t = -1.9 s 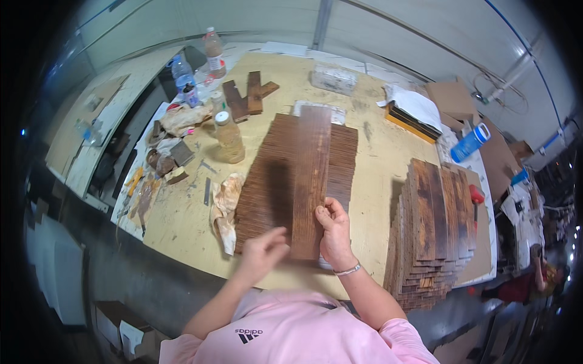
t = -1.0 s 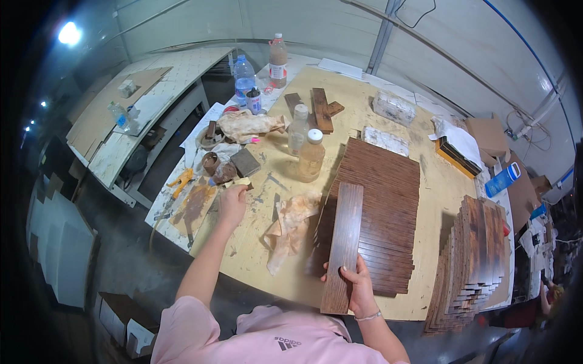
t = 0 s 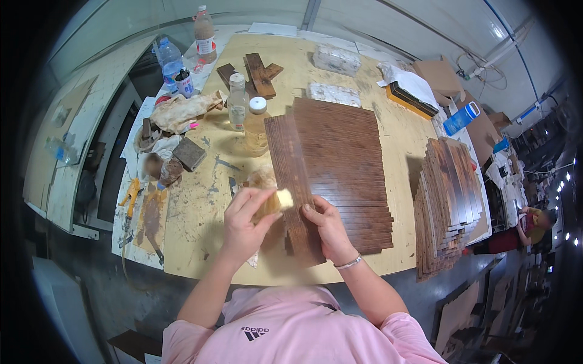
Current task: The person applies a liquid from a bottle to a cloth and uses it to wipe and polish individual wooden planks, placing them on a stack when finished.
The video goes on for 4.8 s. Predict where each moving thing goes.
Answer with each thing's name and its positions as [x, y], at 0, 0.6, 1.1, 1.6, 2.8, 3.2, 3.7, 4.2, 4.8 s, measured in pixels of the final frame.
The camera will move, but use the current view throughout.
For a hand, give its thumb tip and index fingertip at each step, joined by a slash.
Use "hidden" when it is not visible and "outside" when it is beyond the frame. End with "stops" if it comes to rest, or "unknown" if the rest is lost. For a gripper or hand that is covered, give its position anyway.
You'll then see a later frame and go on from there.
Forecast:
dark wooden plank: [294, 188] [298, 180] [285, 206] [288, 215] [285, 223] [278, 234] [312, 237] [305, 235] [339, 234]
yellow sponge block: [275, 203] [303, 248] [266, 206] [212, 170] [268, 202] [228, 162] [178, 199] [153, 200] [149, 208]
left hand: [275, 218]/[274, 192] [295, 260]/[305, 242] [265, 214]/[269, 197] [227, 181]/[217, 162] [276, 209]/[272, 195] [234, 169]/[226, 157] [185, 204]/[178, 193] [155, 208]/[147, 194] [225, 133]/[216, 119]
right hand: [302, 206]/[297, 196] [306, 196]/[300, 190] [303, 229]/[296, 220] [303, 230]/[293, 224] [285, 228]/[277, 242] [289, 250]/[283, 264] [327, 250]/[308, 268] [316, 249]/[300, 266] [347, 250]/[328, 264]

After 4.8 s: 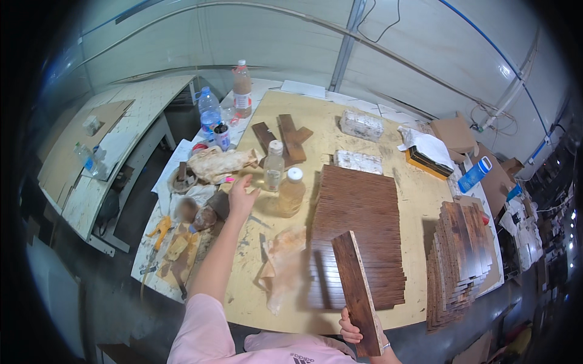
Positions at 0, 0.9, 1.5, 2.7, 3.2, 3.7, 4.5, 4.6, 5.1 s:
dark wooden plank: [357, 291] [353, 262] [338, 273] [337, 275] [337, 270] [335, 266] [308, 288] [311, 293] [323, 284]
small clear plastic bottle: [273, 167] [191, 222] [166, 274] [170, 243] [255, 183] [256, 188] stops
left hand: [258, 191]/[250, 176] [202, 246]/[181, 226] [165, 293]/[155, 276] [181, 267]/[163, 246] [266, 199]/[249, 183] [204, 231]/[198, 221] [262, 258]/[265, 244] [262, 263]/[264, 255] [201, 269]/[204, 271]
right hand: [363, 305]/[345, 317] [363, 274]/[346, 288] [348, 287]/[337, 301] [345, 289]/[335, 300] [340, 285]/[333, 296] [341, 282]/[329, 291] [320, 291]/[321, 309] [321, 291]/[323, 309] [338, 286]/[334, 296]

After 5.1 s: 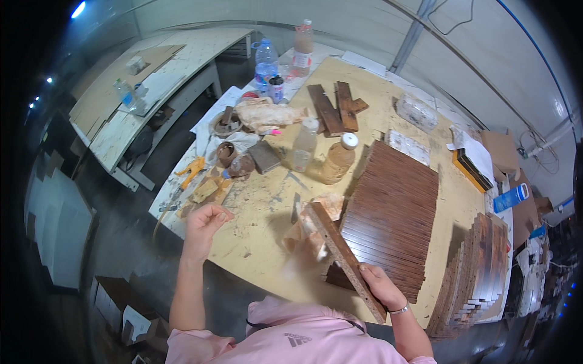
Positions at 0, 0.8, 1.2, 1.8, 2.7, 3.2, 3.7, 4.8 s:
dark wooden plank: [346, 260] [344, 264] [349, 256] [349, 245] [333, 257] [349, 235] [379, 217] [381, 259]
yellow sponge block: [204, 190] [204, 191] [203, 183] [211, 190] [283, 191] [336, 269] [334, 272] [333, 201]
left hand: [227, 216]/[229, 218] [198, 203]/[195, 196] [203, 193]/[199, 181] [209, 191]/[211, 187] [285, 204]/[284, 188] [327, 274]/[334, 262] [326, 278]/[331, 266] [325, 210]/[322, 193]
right hand: [360, 267]/[353, 276] [356, 269]/[349, 283] [356, 268]/[344, 283] [350, 259]/[343, 271] [344, 266]/[333, 279] [360, 248]/[365, 260] [377, 237]/[382, 237] [375, 272]/[367, 279]

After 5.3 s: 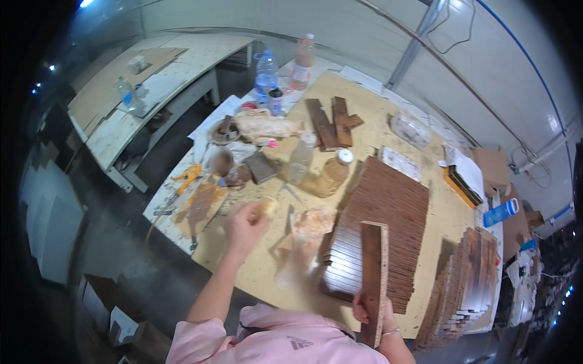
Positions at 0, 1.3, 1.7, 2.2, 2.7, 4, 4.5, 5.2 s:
dark wooden plank: [373, 280] [414, 285] [381, 313] [417, 278] [414, 303] [419, 290] stops
dark wooden plank: hidden hidden [365, 305] [365, 305] [365, 305] [365, 305] [368, 313] [379, 294]
yellow sponge block: [263, 209] [206, 215] stops
stained cream wiping cloth: [304, 240] [360, 323] [389, 268] [421, 322] [398, 245] [326, 274] [354, 282] [370, 255]
left hand: [265, 218]/[260, 207] [349, 314]/[362, 311] [397, 233]/[399, 229] [410, 333]/[432, 320] [401, 227]/[396, 219] [329, 268]/[333, 255] [354, 291]/[363, 279] [356, 249]/[374, 242]
right hand: [373, 289]/[355, 301] [413, 297]/[409, 294] [387, 302]/[357, 311] [414, 291]/[407, 287] [424, 305]/[405, 308] [371, 317]/[376, 308] [367, 316]/[371, 314] [384, 303]/[382, 303]

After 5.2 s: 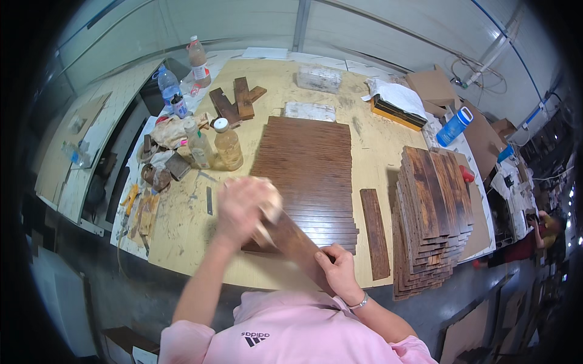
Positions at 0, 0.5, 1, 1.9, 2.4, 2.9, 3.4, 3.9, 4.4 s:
dark wooden plank: [296, 244] [317, 212] [305, 200] [314, 165] [338, 165] [300, 198] [302, 225] [295, 227] [317, 216]
yellow sponge block: [146, 221] [146, 221] [143, 221] [287, 210] [298, 229] [290, 216] [228, 178] [244, 189] [222, 197]
stained cream wiping cloth: [265, 205] [229, 221] stops
left hand: [254, 204]/[266, 191] [220, 207]/[215, 197] [146, 227]/[140, 224] [282, 225]/[282, 207] [292, 243]/[291, 225] [283, 228]/[284, 211] [233, 191]/[228, 178] [241, 202]/[239, 192] [222, 209]/[220, 198]
right hand: [317, 254]/[319, 254] [325, 246]/[329, 238] [318, 232]/[320, 224] [319, 190]/[322, 185] [328, 188]/[339, 182] [316, 231]/[312, 215] [328, 253]/[322, 238] [329, 252]/[326, 241] [324, 235]/[314, 247]

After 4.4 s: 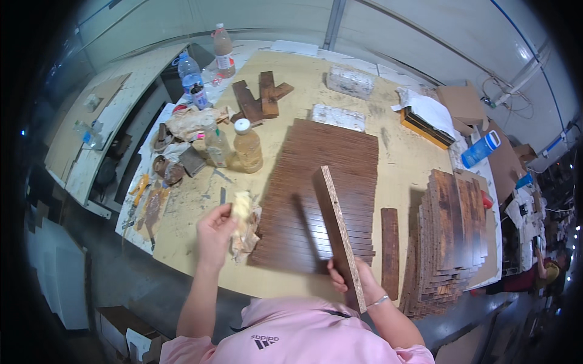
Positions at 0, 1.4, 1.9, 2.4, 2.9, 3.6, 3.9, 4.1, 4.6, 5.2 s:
dark wooden plank: [340, 238] [326, 244] [340, 235] [325, 235] [309, 251] [309, 227] [312, 212] [301, 227] [338, 194] [354, 223]
yellow sponge block: [240, 211] [189, 194] [171, 205] [156, 214] stops
stained cream wiping cloth: [247, 235] [247, 235] [247, 235] [279, 219] [235, 162] [278, 168] [299, 204] [264, 164] [306, 189] [296, 175]
left hand: [239, 218]/[237, 206] [197, 203]/[190, 192] [185, 210]/[175, 196] [273, 235]/[274, 231] [223, 156]/[226, 156] [274, 169]/[274, 161] [303, 208]/[300, 203] [259, 156]/[269, 158] [301, 235]/[297, 243] [281, 182]/[281, 179]
right hand: [342, 256]/[330, 266] [336, 266]/[325, 280] [346, 252]/[332, 262] [327, 254]/[317, 264] [320, 265]/[315, 280] [318, 251]/[327, 249] [321, 249]/[332, 248] [315, 260]/[324, 255] [344, 212]/[346, 218] [359, 239]/[360, 245]

